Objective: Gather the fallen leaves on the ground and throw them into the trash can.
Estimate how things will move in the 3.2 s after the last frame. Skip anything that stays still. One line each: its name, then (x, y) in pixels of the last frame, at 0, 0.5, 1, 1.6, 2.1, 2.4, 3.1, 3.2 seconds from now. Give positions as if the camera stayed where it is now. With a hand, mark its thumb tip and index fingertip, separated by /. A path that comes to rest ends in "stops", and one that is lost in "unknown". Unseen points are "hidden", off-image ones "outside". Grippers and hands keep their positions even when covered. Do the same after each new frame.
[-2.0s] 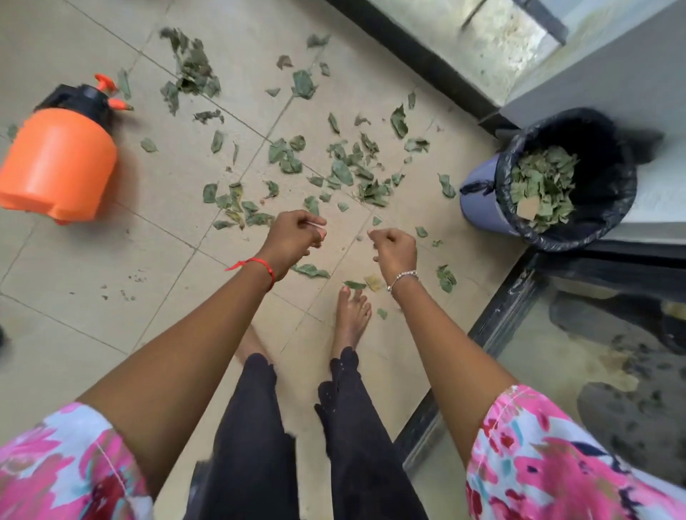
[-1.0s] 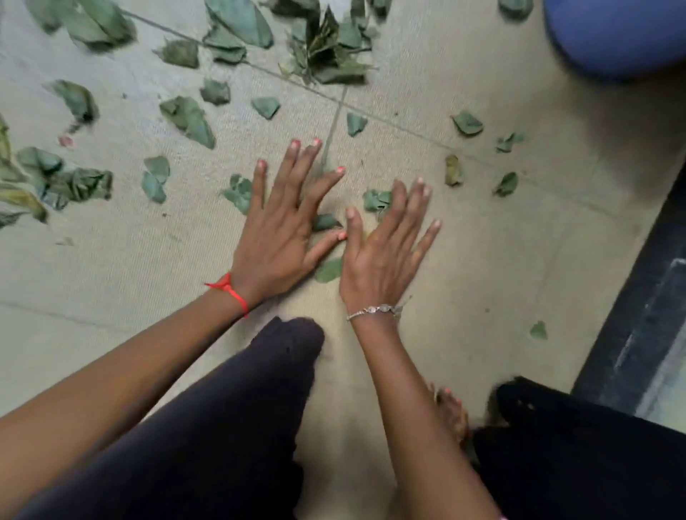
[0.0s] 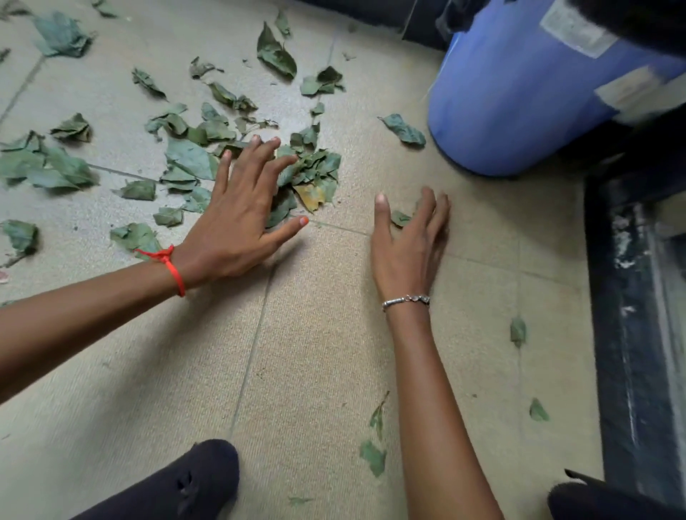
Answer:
first bunch of green leaves: (257, 161) (250, 164) (271, 167) (271, 178) (265, 197) (265, 205) (262, 195) (260, 191)
left hand: (307, 215)/(296, 155) (331, 239)/(322, 178) (303, 210)/(279, 148) (218, 123)/(187, 69) (192, 65)/(170, 27) (189, 60)/(169, 24) (174, 77)/(205, 81) (186, 108)/(211, 101)
right hand: (382, 196)/(425, 185) (452, 267)/(510, 274) (349, 153)/(378, 128) (307, 81)/(338, 70) (294, 21)/(337, 10) (260, 7)/outside (246, 65)/(228, 74) (290, 116)/(290, 107)

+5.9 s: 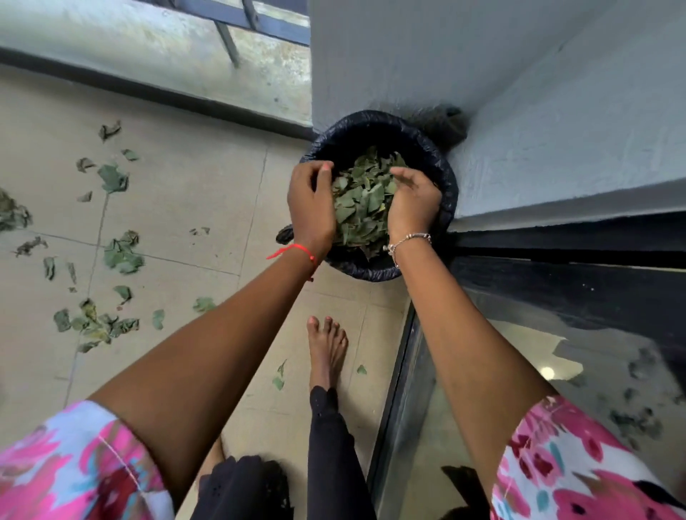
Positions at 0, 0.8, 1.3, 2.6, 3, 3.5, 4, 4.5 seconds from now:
second bunch of green leaves: (107, 279) (107, 279) (109, 312) (114, 241) (99, 258) (82, 251) (53, 241) (56, 239)
left hand: (325, 170)/(335, 170) (32, 336)/(44, 328) (115, 324)/(67, 321) (95, 265)/(78, 251) (41, 274)/(52, 265) (26, 283)/(29, 271) (5, 265)/outside outside
right hand: (400, 199)/(388, 176) (88, 311)/(98, 288) (133, 303)/(161, 275) (135, 233)/(150, 209) (84, 295)/(88, 249) (63, 296)/(44, 252) (41, 289)/(25, 247) (35, 290)/(25, 251)

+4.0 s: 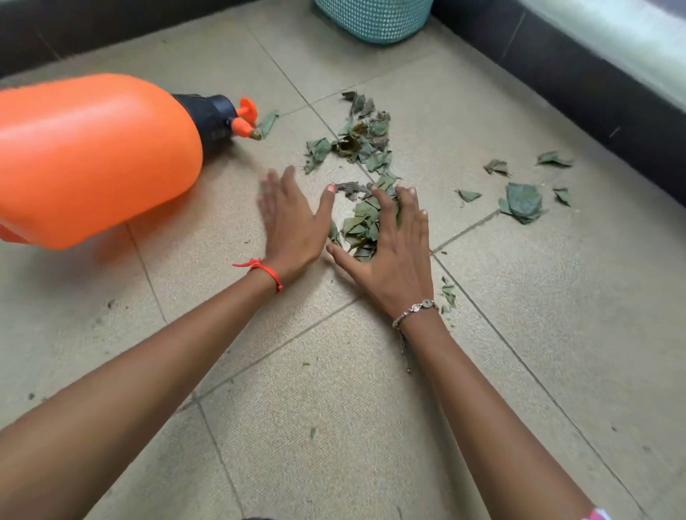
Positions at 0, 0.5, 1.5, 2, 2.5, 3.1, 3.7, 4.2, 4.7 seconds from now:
second bunch of green leaves: (367, 209) (364, 210) (369, 219) (368, 219) (369, 218) (385, 223) (384, 243) (372, 247) (361, 243)
left hand: (328, 185)/(293, 165) (318, 136)/(282, 109) (344, 129)/(323, 100) (349, 138)/(348, 116) (367, 147)/(362, 123) (402, 159)/(402, 145) (382, 188)/(388, 179) (377, 180)/(399, 178) (357, 189)/(379, 186)
right hand: (330, 242)/(375, 186) (336, 236)/(378, 188) (340, 96)/(347, 78) (453, 105)/(445, 103) (500, 145)/(521, 137) (403, 163)/(408, 139) (456, 195)/(453, 182) (383, 192)/(398, 184) (371, 196)/(365, 191)

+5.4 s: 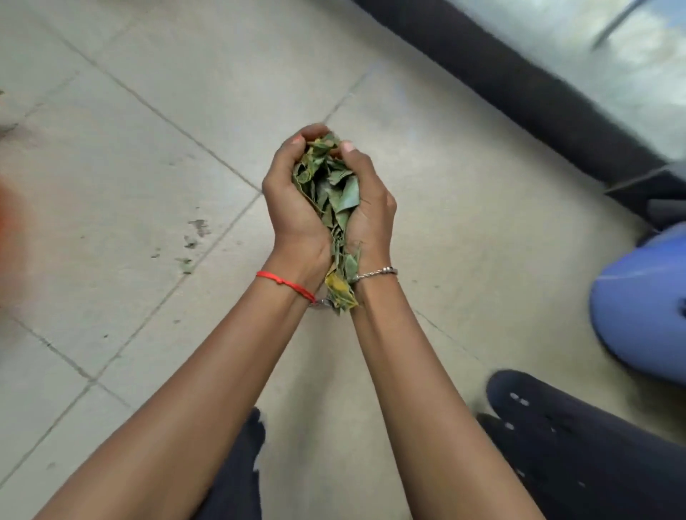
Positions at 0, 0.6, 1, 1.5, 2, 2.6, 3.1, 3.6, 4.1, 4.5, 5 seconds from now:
second bunch of green leaves: (332, 204) outside outside outside hidden hidden hidden hidden hidden hidden hidden
small bunch of leaf crumbs: (193, 238) (193, 238) (193, 238) (193, 238) (193, 238) (193, 238) (192, 260) (195, 276) hidden hidden hidden
left hand: (310, 140)/(331, 131) outside outside (630, 147)/outside (200, 291)/(153, 248) (210, 263)/(127, 233) (139, 183)/(126, 166) (148, 249)/(160, 222) (151, 251)/(157, 222) (159, 254)/(170, 231) (84, 312)/(116, 300)
right hand: (330, 150)/(322, 150) outside outside outside (201, 233)/(222, 189) (152, 172)/(155, 125) (156, 230)/(137, 207) (226, 268)/(277, 216) (195, 294)/(167, 269) (223, 295)/(223, 306) unknown

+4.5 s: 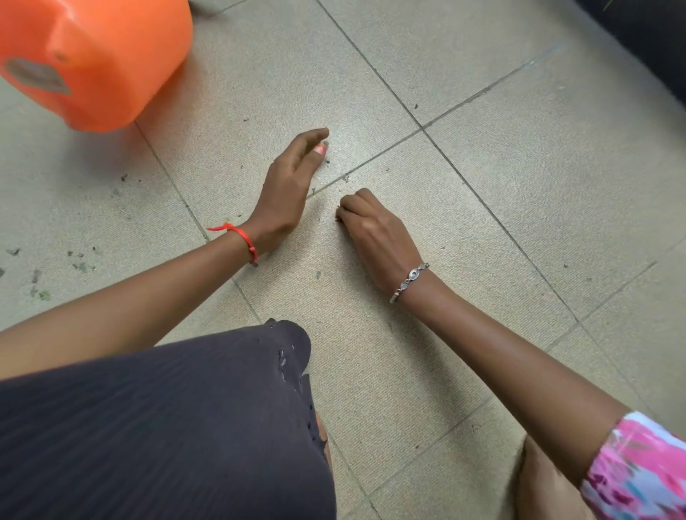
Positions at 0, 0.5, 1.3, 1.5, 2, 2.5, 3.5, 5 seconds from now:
small bunch of leaf crumbs: hidden hidden (208, 253) (192, 262) (131, 294) (3, 356) outside hidden
left hand: (323, 147)/(330, 135) (240, 177)/(280, 170) (205, 211)/(203, 226) (190, 214)/(181, 233) (104, 250)/(125, 237) outside outside (60, 250)/(29, 292)

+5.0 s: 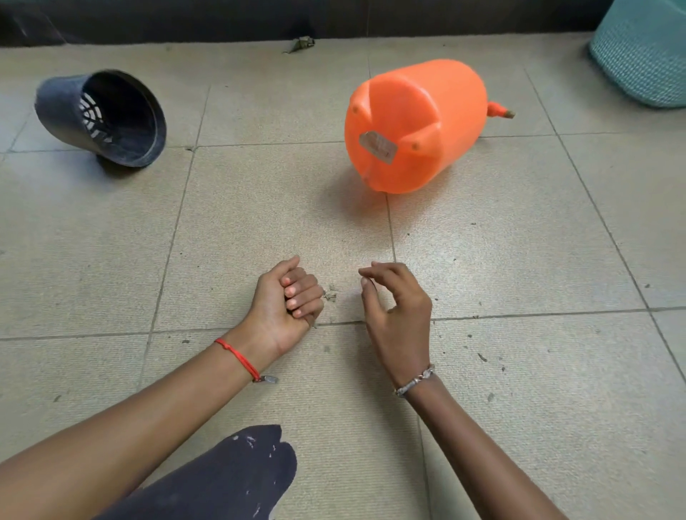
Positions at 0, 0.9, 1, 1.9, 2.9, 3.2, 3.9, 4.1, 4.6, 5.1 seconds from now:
pointed green leaf: (302, 44) (302, 44) (302, 44) (302, 44) (302, 44) (302, 44) (253, 78) (194, 147) (150, 167) outside
small rounded green leaf: hidden (382, 94) (382, 94) (382, 94) hidden hidden (321, 78) hidden hidden hidden
left hand: (302, 257)/(285, 284) (252, 201)/(240, 211) (233, 229)/(220, 241) outside (232, 60)/(230, 60) (297, 27)/(281, 32) (256, 78)/(249, 80) (197, 148)/(191, 149) (155, 165)/(148, 170) outside
right hand: (369, 280)/(363, 271) (330, 232)/(341, 203) (312, 249)/(334, 212) (300, 10)/(278, 10) (320, 42)/(313, 40) (329, 47)/(318, 37) (300, 55)/(307, 48) (219, 109)/(229, 101) (192, 151)/(187, 148) (134, 17)/outside

